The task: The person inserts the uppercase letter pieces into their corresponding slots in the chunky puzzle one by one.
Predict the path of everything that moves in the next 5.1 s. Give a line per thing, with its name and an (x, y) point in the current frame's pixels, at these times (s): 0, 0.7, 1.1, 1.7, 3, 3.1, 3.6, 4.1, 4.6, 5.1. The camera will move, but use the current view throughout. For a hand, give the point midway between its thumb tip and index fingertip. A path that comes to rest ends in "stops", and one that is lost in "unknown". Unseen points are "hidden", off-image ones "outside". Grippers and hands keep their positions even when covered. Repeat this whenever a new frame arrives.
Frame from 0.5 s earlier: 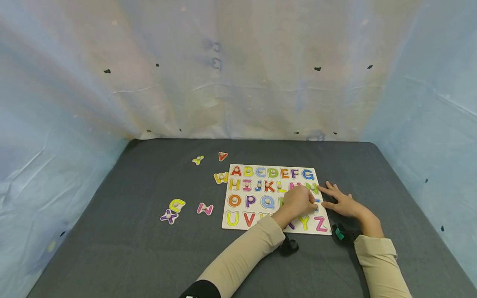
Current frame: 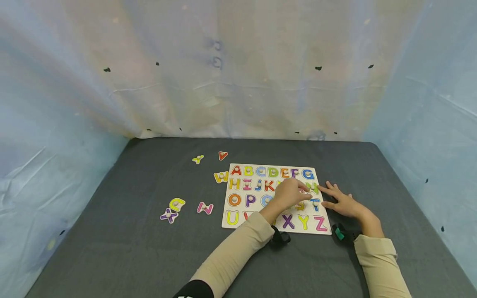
yellow letter U piece: (177, 204) (177, 204) (177, 204) (177, 205) (192, 199) (197, 200) (222, 212) (232, 217) stops
left hand: (307, 195) (241, 180) (207, 183) (176, 202) (188, 200) (194, 201) (220, 213) (229, 218) (229, 221) (221, 189)

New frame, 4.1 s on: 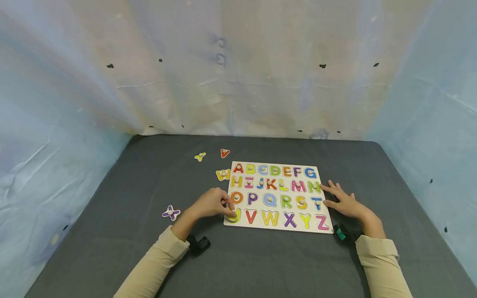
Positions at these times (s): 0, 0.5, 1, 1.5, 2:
left hand: (231, 216) (231, 218) (223, 187) (217, 157) (221, 151)

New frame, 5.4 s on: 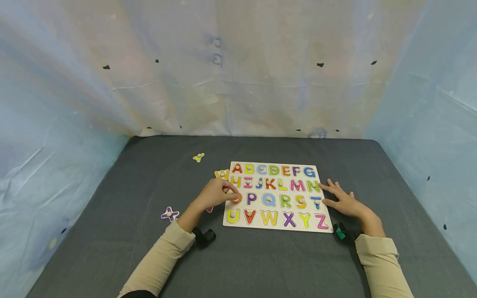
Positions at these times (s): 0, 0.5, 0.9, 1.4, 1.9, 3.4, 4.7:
yellow-orange letter W piece: (222, 174) (223, 174) (223, 175) (224, 176) (229, 176) (270, 213) (270, 218)
left hand: (235, 197) (222, 176) (220, 174) (218, 176) (221, 176) (264, 215) (266, 221)

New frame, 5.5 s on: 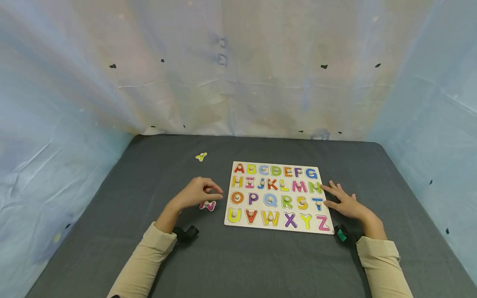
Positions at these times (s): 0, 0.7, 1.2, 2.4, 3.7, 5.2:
purple letter X piece: (172, 213) (173, 214) (174, 214) (203, 205) (289, 212) (291, 220)
left hand: (219, 197) (172, 209) (168, 215) (198, 208) (286, 213) (288, 222)

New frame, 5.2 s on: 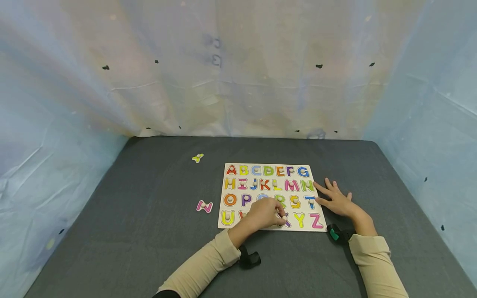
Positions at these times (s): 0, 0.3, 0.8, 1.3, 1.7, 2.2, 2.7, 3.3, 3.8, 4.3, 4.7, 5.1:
yellow letter Y piece: (198, 157) (198, 157) (198, 157) (197, 157) (199, 157) (201, 159) (201, 159) (211, 157) (229, 163) (254, 179) (277, 193) (295, 208)
left hand: (282, 222) (275, 212) (233, 176) (196, 157) (192, 157) (196, 158) (196, 159) (207, 158) (226, 164) (251, 182) (275, 199) (294, 213)

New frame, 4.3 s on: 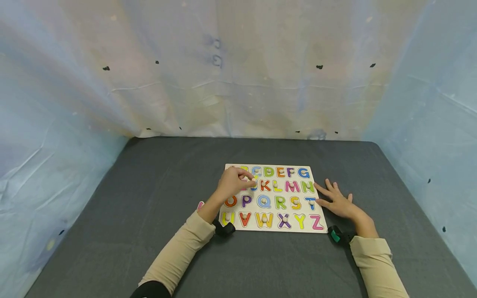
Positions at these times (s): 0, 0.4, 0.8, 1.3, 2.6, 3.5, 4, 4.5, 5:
yellow letter Y piece: (254, 180) (278, 194) (296, 210) (301, 221) stops
pink letter Z piece: (200, 204) (200, 204) (200, 204) (200, 204) (200, 204) (203, 207) (206, 204) (207, 206) (215, 201)
left hand: (252, 182) (275, 200) (294, 214) (300, 223) (244, 199) (203, 208) (202, 206) (203, 208) (212, 204)

